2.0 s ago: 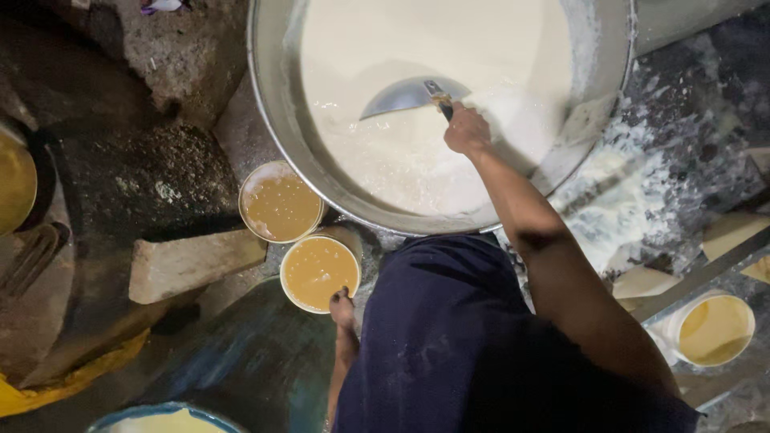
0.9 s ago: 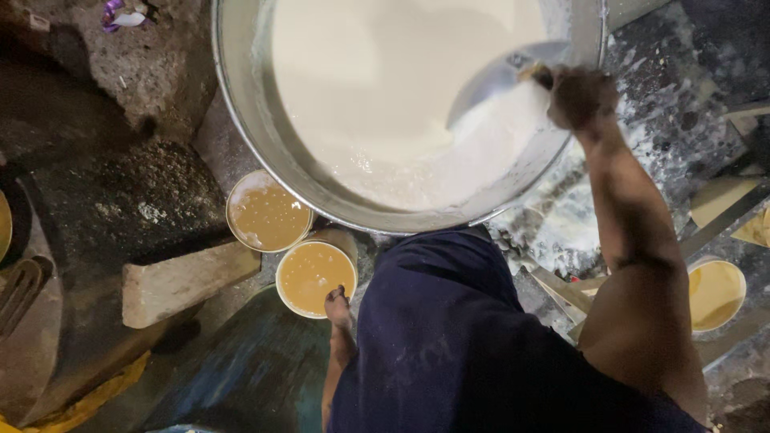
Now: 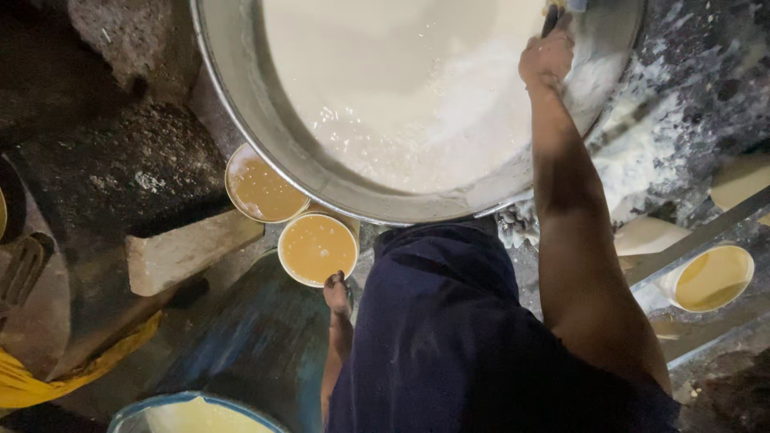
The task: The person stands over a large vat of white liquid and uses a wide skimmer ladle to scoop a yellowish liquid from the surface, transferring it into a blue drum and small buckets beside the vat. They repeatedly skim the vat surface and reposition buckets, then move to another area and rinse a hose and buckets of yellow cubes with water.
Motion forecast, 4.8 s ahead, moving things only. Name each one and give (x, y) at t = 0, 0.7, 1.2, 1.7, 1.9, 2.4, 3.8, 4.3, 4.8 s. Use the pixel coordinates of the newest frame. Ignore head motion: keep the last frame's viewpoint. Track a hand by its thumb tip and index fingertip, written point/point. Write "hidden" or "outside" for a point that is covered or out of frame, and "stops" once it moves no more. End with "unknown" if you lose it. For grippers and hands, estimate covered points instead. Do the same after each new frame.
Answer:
wide metal skimmer ladle: (558, 10) (534, 55) (501, 70) (426, 58) (391, 58) (333, 98) (475, 151) (543, 147) (713, 148)
left hand: (337, 255)/(341, 260) (338, 245)/(337, 250) (337, 245)/(329, 243) (333, 213)/(292, 197) (342, 205)/(296, 188) (353, 199)/(290, 185) (349, 190)/(284, 183) (352, 189)/(285, 183) (356, 190)/(291, 182)
right hand: (533, 29)/(569, 14) (506, 91)/(530, 98) (483, 111)/(512, 114) (430, 104)/(458, 90) (408, 102)/(435, 70) (376, 129)/(368, 86) (528, 173)/(520, 153) (649, 182)/(629, 147) outside

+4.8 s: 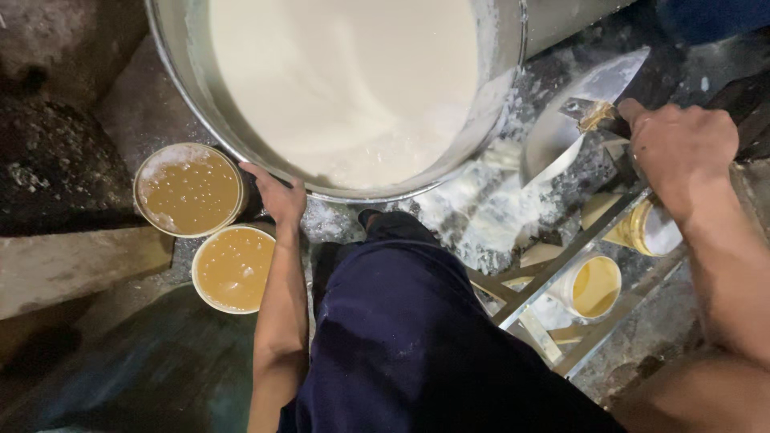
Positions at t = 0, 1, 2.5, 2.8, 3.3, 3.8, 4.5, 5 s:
wide metal skimmer ladle: (577, 111) (477, 79) (360, 95) (329, 101) (279, 99) (317, 121) (391, 147) (441, 153)
left hand: (298, 175)/(230, 158) (299, 185)/(237, 165) (294, 214)/(236, 197) (292, 208)/(234, 193) (294, 193)/(234, 176) (296, 183)/(229, 164) (299, 175)/(232, 154) (301, 173)/(235, 153)
right hand: (651, 123)/(628, 111) (442, 119)/(449, 122) (347, 114)/(356, 108) (323, 115)/(338, 94) (320, 134)/(322, 121) (354, 155)/(359, 138) (419, 168)/(426, 152) (494, 178)/(496, 162)

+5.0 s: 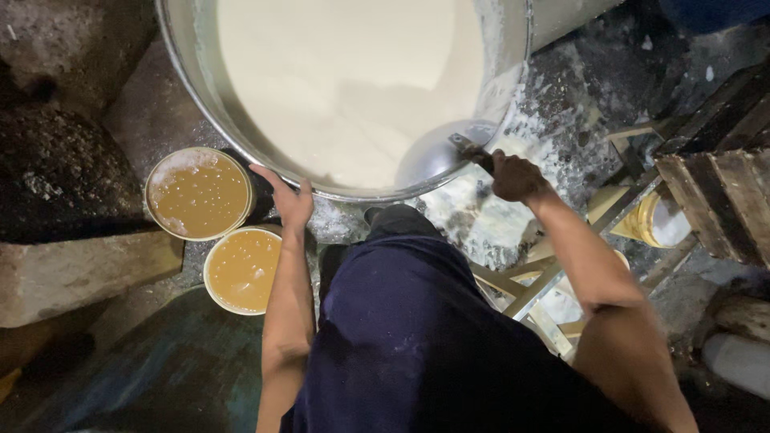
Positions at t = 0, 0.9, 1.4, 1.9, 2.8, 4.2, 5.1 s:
wide metal skimmer ladle: (445, 153) (579, 91) (488, 40) (447, 68) (354, 71) (329, 135) (431, 158)
left hand: (307, 177)/(243, 159) (306, 181)/(243, 164) (304, 185)/(244, 169) (304, 203)/(245, 190) (304, 213)/(249, 205) (303, 191)/(242, 177) (305, 177)/(242, 162)
right hand: (499, 177)/(501, 160) (659, 134)/(670, 120) (476, 97)/(485, 91) (428, 135)/(434, 125) (351, 117)/(358, 109) (370, 162)/(374, 146) (477, 184)/(489, 165)

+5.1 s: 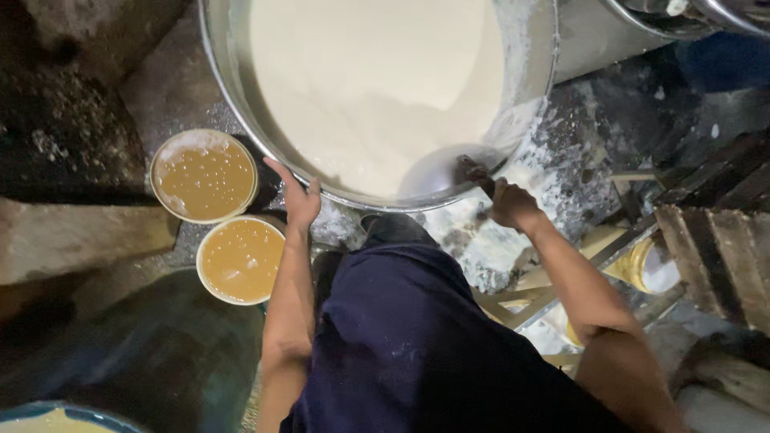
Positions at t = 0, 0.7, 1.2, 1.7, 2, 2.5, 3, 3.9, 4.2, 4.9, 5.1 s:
wide metal skimmer ladle: (445, 174) (586, 164) (398, 61) outside outside outside outside (99, 273) (247, 90) (368, 25) (366, 31)
left hand: (319, 175)/(259, 151) (317, 179)/(261, 155) (313, 185)/(257, 160) (278, 306)/(270, 322) (263, 427)/(274, 432) outside outside outside outside (257, 174)/(237, 179) (252, 184)/(232, 192)
right hand: (488, 207)/(502, 190) (660, 203)/(660, 201) (462, 165)/(465, 150) (327, 113)/(320, 98) (176, 192)/(167, 180) outside (162, 417)/(165, 410) (234, 283)/(241, 278) (350, 145)/(360, 147) (369, 100)/(373, 101) (363, 101)/(369, 98)

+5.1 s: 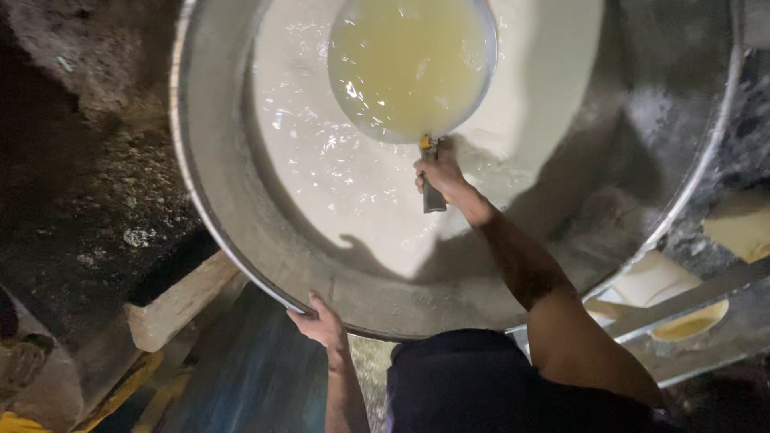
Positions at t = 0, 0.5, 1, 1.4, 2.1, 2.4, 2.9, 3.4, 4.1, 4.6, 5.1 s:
wide metal skimmer ladle: (413, 60) (457, 89) (662, 98) outside outside outside outside outside (374, 145) (405, 84) (418, 106)
left hand: (310, 291)/(294, 292) (309, 295)/(292, 298) (312, 272)/(295, 272) (279, 332)/(267, 334) outside outside outside outside (285, 377)/(273, 385) (290, 282)/(280, 284) (291, 293)/(281, 297)
right hand: (415, 163)/(422, 156) (438, 174)/(443, 166) (576, 187)/(597, 187) (623, 103)/(695, 77) outside outside/(221, 430) outside outside (441, 225)/(445, 228) (400, 183)/(407, 178) (407, 181)/(412, 181)

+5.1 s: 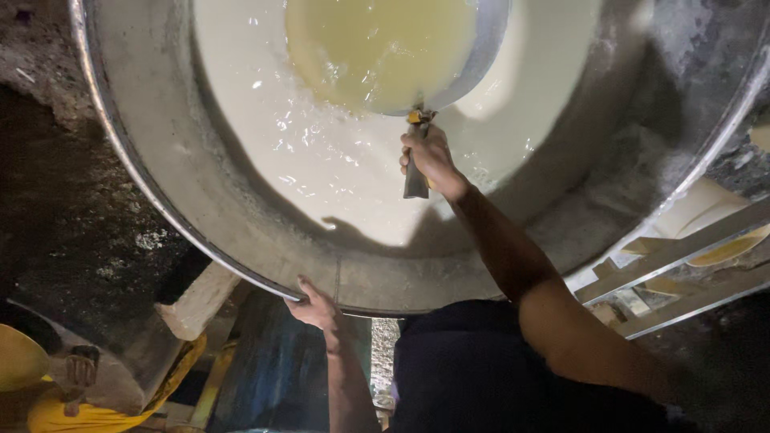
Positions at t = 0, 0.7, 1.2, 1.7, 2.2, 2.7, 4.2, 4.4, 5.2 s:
wide metal skimmer ladle: (403, 42) (653, 56) (707, 40) (328, 45) (316, 112) (397, 149) hidden (589, 181) (557, 167)
left hand: (299, 275)/(291, 279) (297, 252)/(281, 255) (302, 282)/(304, 260) (394, 333)/(397, 336) (347, 323)/(354, 324) (352, 314)/(362, 317) (346, 295)/(306, 283) (351, 287)/(304, 276) (352, 291)/(303, 280)
right hand: (403, 137)/(409, 136) (556, 145)/(576, 144) (580, 159)/(673, 105) (344, 107)/(368, 67) (376, 151)/(399, 120) (456, 189)/(466, 167) unknown

